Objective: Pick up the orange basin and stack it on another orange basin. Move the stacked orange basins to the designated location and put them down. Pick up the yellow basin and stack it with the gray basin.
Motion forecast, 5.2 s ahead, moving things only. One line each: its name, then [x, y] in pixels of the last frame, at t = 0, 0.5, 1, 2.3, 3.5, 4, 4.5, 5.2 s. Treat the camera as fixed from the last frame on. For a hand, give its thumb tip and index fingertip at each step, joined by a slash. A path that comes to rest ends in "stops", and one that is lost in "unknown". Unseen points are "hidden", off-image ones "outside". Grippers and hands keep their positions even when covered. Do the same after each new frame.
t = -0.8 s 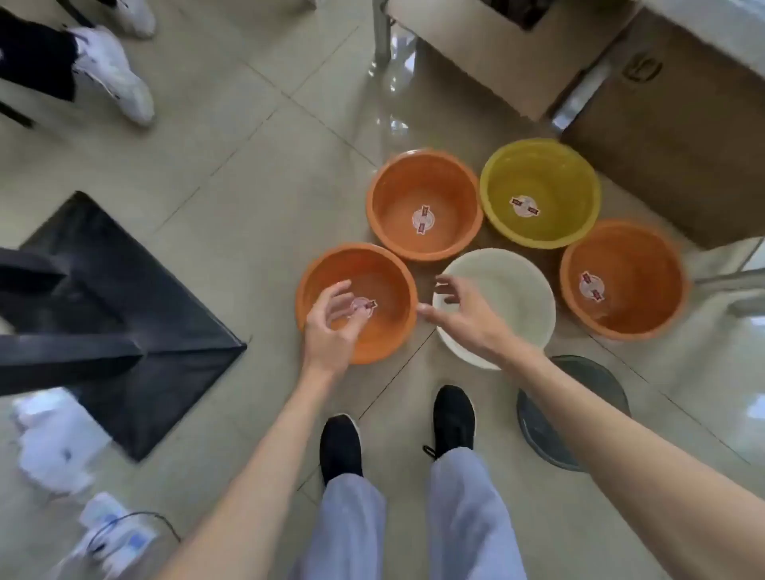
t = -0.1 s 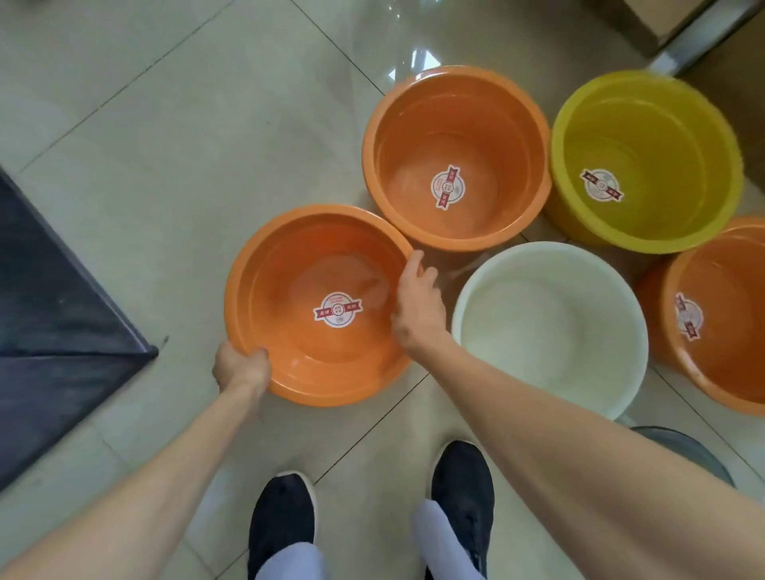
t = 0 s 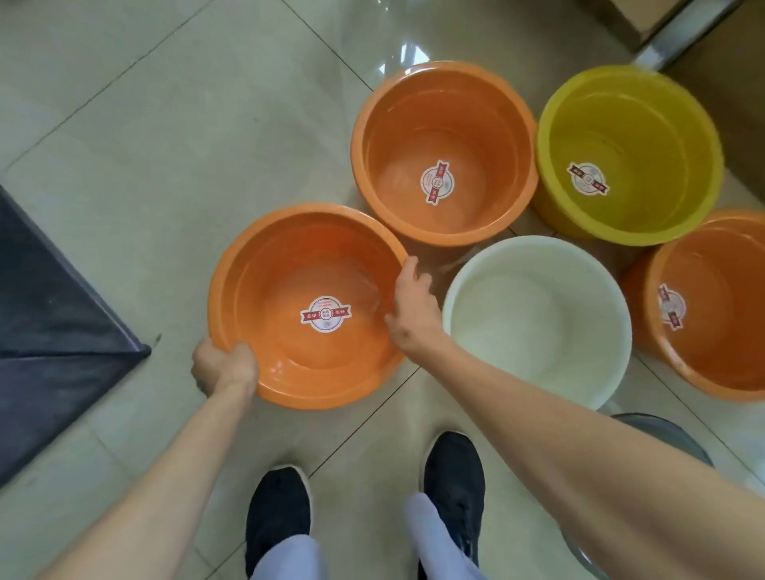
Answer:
orange plastic basin: [313, 306] [427, 79] [431, 159] [759, 303] [542, 349] [515, 347] [528, 350] hidden
yellow plastic basin: [629, 155] [629, 155] [629, 155] [629, 155] [629, 155] [698, 205] [704, 220] [516, 349]
left hand: [239, 353]/[233, 346] [315, 98]/[313, 123] [365, 200]/[347, 176] [661, 278]/[626, 254] [459, 332]/[440, 311] [446, 331]/[430, 321] [453, 290]/[465, 314] [462, 326]/[474, 261]
right hand: [396, 312]/[415, 256] [539, 155]/[580, 102] [503, 206]/[543, 165] outside [612, 415]/[663, 399] [698, 256]/[700, 293] [740, 346]/[757, 325] [645, 421]/[706, 431]

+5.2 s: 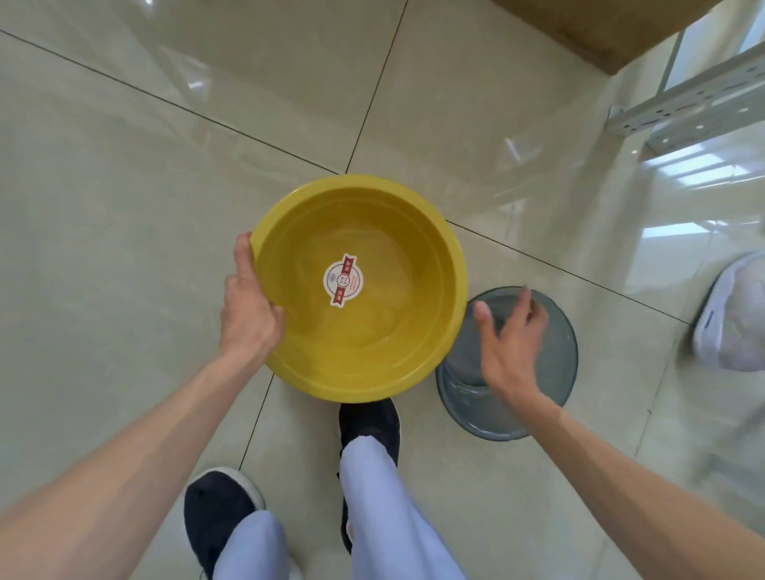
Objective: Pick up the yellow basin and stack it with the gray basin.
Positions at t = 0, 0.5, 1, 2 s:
yellow plastic basin: [357, 287] [355, 286] [343, 285] [341, 297]
translucent gray basin: [507, 364] [508, 363] [491, 331] [354, 286]
left hand: [269, 302]/[245, 228] [271, 304]/[252, 235] [245, 229]/[269, 248] [288, 268]/[249, 248]
right hand: [476, 304]/[529, 285] [551, 411]/[553, 403] [564, 343]/[566, 327] [415, 276]/[473, 245]

